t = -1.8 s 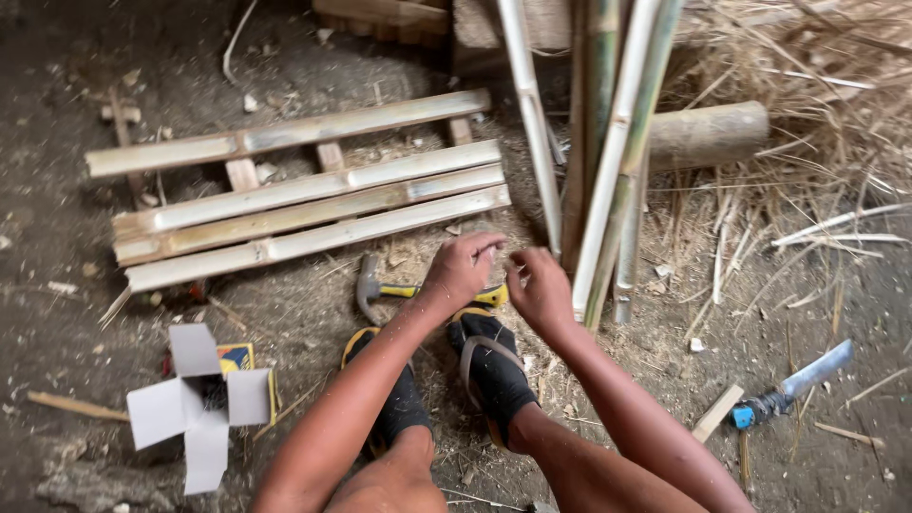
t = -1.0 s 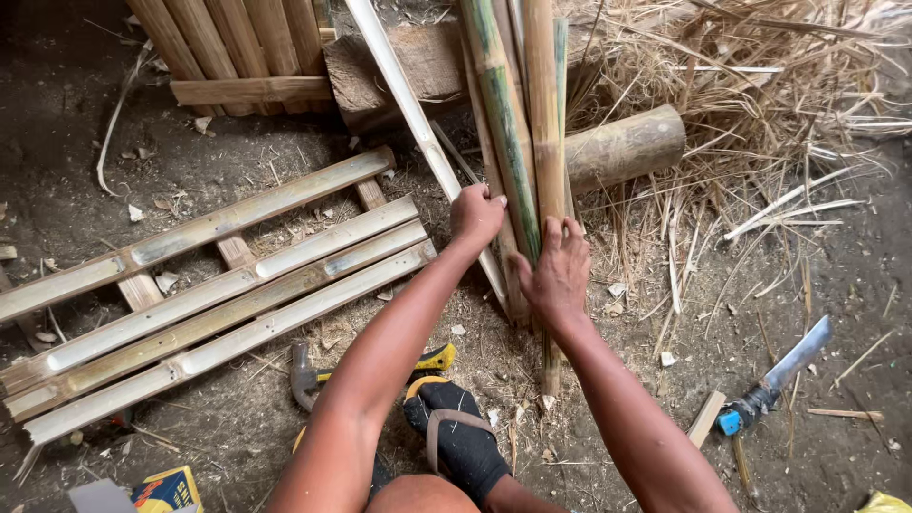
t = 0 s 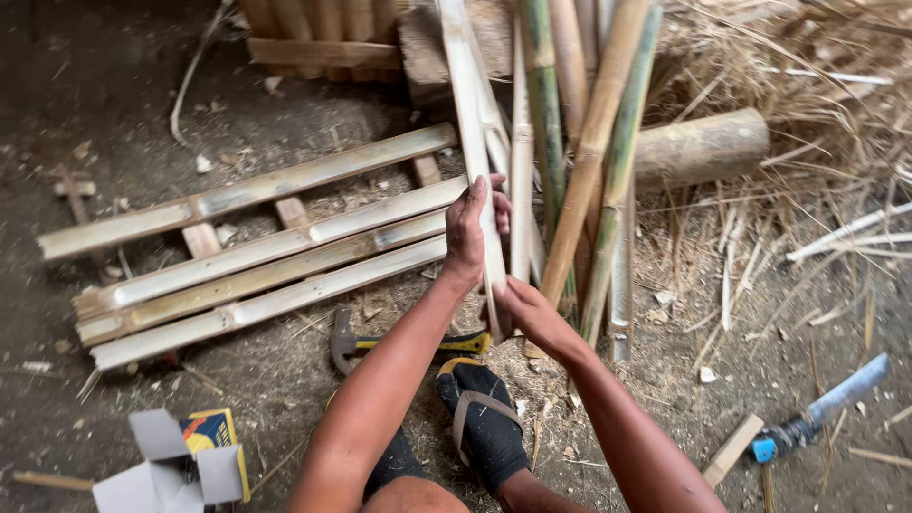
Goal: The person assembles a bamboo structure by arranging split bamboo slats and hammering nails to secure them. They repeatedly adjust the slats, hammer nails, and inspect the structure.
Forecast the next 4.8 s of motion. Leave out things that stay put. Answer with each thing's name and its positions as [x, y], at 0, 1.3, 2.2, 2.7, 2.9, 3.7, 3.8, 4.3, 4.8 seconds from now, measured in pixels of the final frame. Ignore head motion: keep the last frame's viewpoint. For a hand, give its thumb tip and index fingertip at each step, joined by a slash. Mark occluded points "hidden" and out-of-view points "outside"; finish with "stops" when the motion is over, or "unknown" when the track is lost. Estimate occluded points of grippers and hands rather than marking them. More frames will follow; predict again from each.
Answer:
split bamboo slat with pale inside: [475, 150] [265, 226] stops
yellow and black claw hammer: [392, 343] [392, 343] [392, 343] [392, 343] [392, 343] [392, 343] [392, 343] [440, 289] [495, 203]
left hand: [482, 182]/[503, 185] [278, 234]/[263, 213] [263, 247]/[254, 231] [252, 405]/[246, 394] [254, 417]/[241, 412] [284, 359]/[281, 362] [281, 340]/[278, 338] [308, 253]/[305, 246] [420, 166]/[414, 165]
right hand: [500, 288]/[490, 303] [443, 167]/[456, 167] [384, 208]/[388, 177] [259, 369]/[256, 364] [252, 383]/[252, 381] [280, 366]/[279, 359] [311, 356]/[313, 344] [429, 314]/[432, 305] [484, 253]/[489, 261]

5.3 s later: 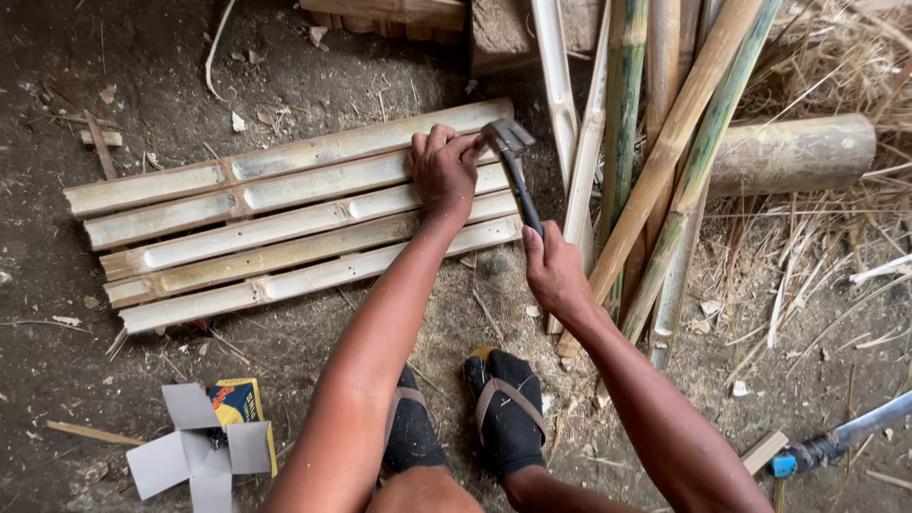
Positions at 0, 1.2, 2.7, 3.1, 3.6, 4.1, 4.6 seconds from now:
yellow and black claw hammer: [523, 197] [566, 191] [332, 310] [289, 425] [285, 422] [299, 322] [243, 209]
left hand: [476, 151]/[474, 150] [466, 172]/[459, 141] [216, 338]/[202, 326] [238, 427]/[249, 426] [222, 444]/[230, 445] [200, 359]/[200, 333] [176, 219]/[183, 209]
right hand: [534, 239]/[530, 256] [562, 251]/[554, 261] [351, 348]/[378, 354] [309, 451]/[342, 437] [308, 454]/[343, 446] [318, 358]/[346, 369] [267, 251]/[300, 265]

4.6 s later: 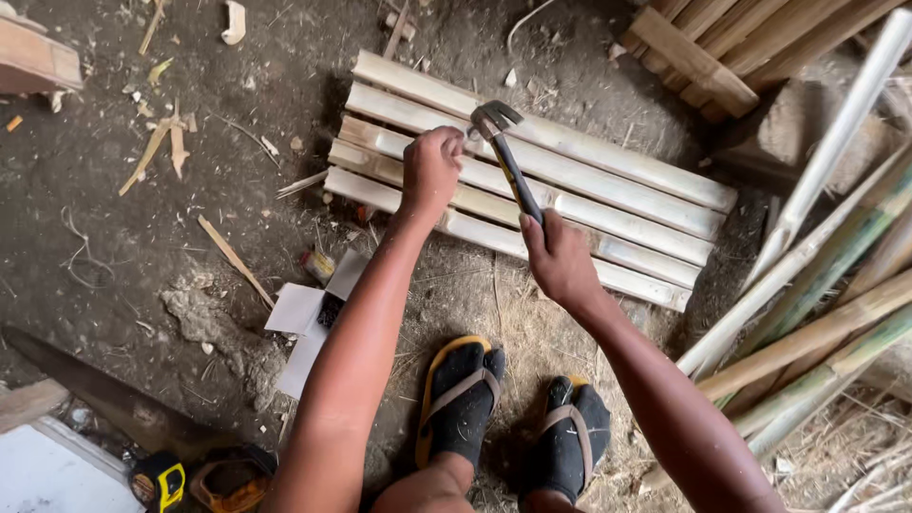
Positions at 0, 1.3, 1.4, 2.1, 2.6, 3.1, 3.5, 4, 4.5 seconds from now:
yellow and black claw hammer: [516, 177] [528, 199] [528, 194] [577, 154] [504, 186] [514, 159] [510, 231] [410, 340] [389, 366]
left hand: [449, 147]/[457, 144] [457, 173]/[448, 145] [456, 178]/[445, 147] [455, 179]/[440, 141] [455, 178]/[438, 137] [453, 178]/[435, 140] [456, 193]/[442, 158] [339, 330]/[339, 329] [333, 329]/[340, 343]
right hand: [522, 222]/[526, 248] [536, 236]/[533, 264] [539, 233]/[536, 261] [546, 215]/[531, 237] [522, 211]/[526, 246] [531, 206]/[535, 238] [526, 252]/[525, 287] [437, 372]/[459, 388] [420, 398]/[446, 414]

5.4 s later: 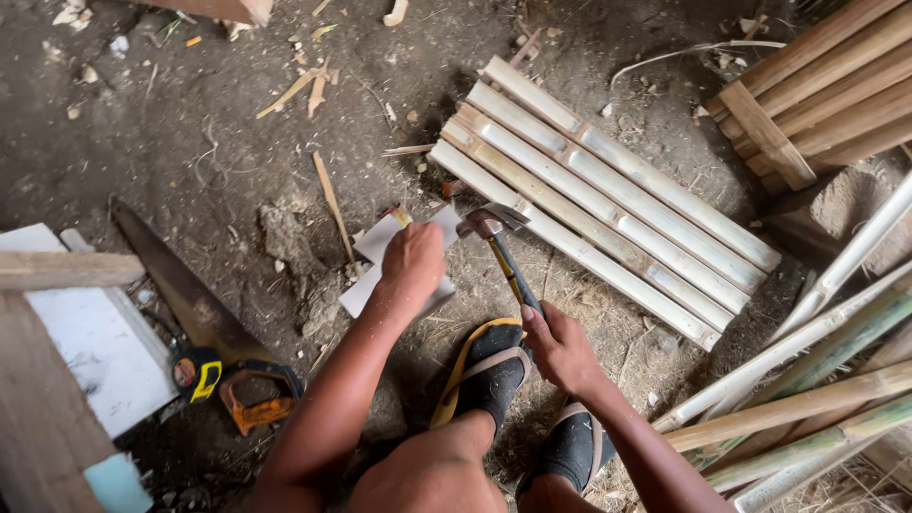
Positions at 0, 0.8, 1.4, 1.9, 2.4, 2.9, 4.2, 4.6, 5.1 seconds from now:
bamboo slat panel: [601, 202] [601, 202] [601, 202] [601, 202] [601, 202] [601, 202] [684, 63] outside outside
yellow and black claw hammer: [512, 274] [678, 244] [663, 239] [655, 233] [678, 235] [678, 296] [607, 326] stops
left hand: [434, 254]/[437, 247] [613, 191]/[613, 194] [600, 194]/[603, 166] [601, 194]/[604, 167] [602, 192]/[608, 163] [593, 222]/[603, 189] [683, 171]/[637, 125] outside/[852, 29] outside
right hand: [529, 306]/[532, 335] [655, 289]/[637, 304] [658, 264]/[649, 262] [645, 270]/[633, 290] [662, 267]/[646, 284] [654, 333]/[657, 338] [766, 278]/[774, 262] outside outside

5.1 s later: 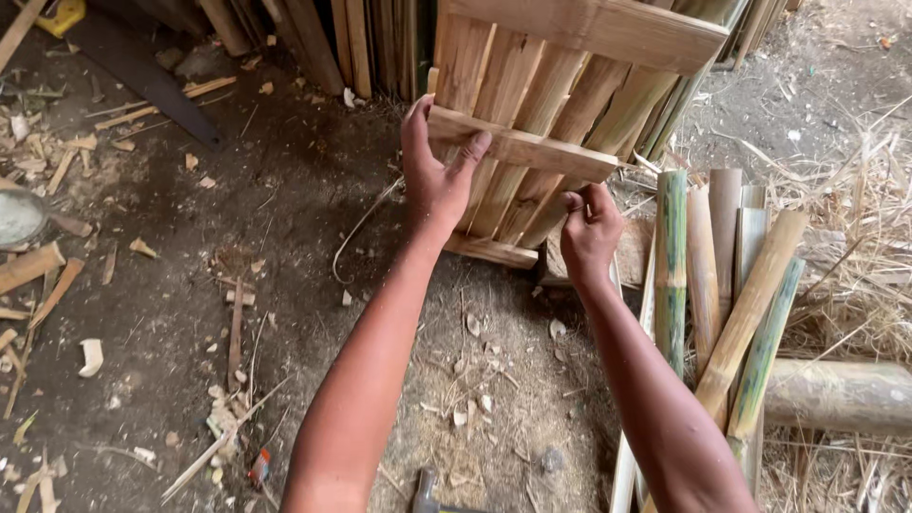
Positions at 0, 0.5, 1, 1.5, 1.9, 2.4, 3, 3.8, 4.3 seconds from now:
bamboo slat panel: [549, 93] [535, 103] [552, 127] stops
open cardboard box of nails: hidden hidden hidden outside outside outside [152, 264] [52, 58] [94, 83]
left hand: [486, 142]/[428, 102] [476, 143]/[435, 114] [454, 219]/[454, 198] outside outside outside/[239, 509] [145, 274]/[146, 270] [93, 118]/[74, 115] [136, 147]/[132, 145]
right hand: [571, 199]/[571, 208] [569, 198]/[573, 183] [518, 238]/[526, 219] outside outside outside/[250, 507] [220, 252]/[215, 258] [94, 83]/[106, 89] [127, 107]/[131, 103]

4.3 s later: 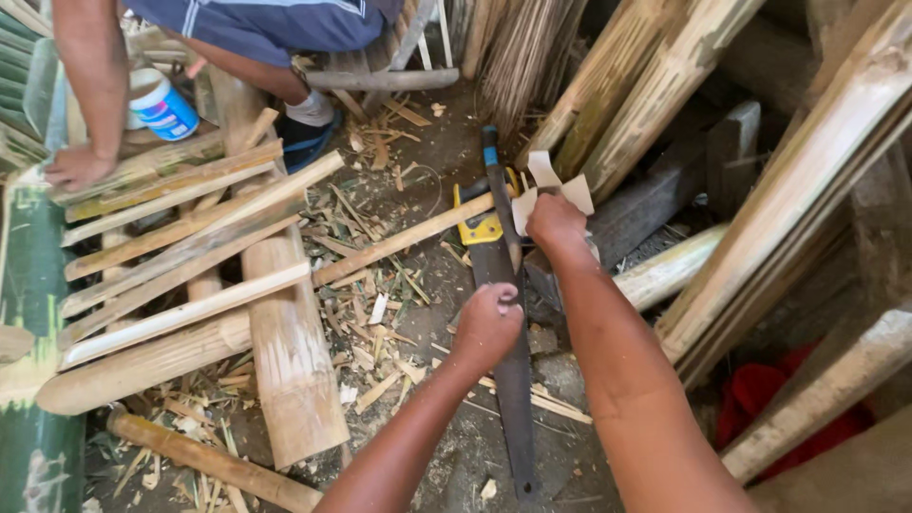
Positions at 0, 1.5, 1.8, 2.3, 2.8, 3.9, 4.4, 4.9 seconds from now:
open cardboard box of nails: [551, 200] outside hidden hidden hidden hidden hidden hidden
left hand: [519, 309]/[516, 293] outside unknown
right hand: [544, 219]/[550, 214] outside unknown

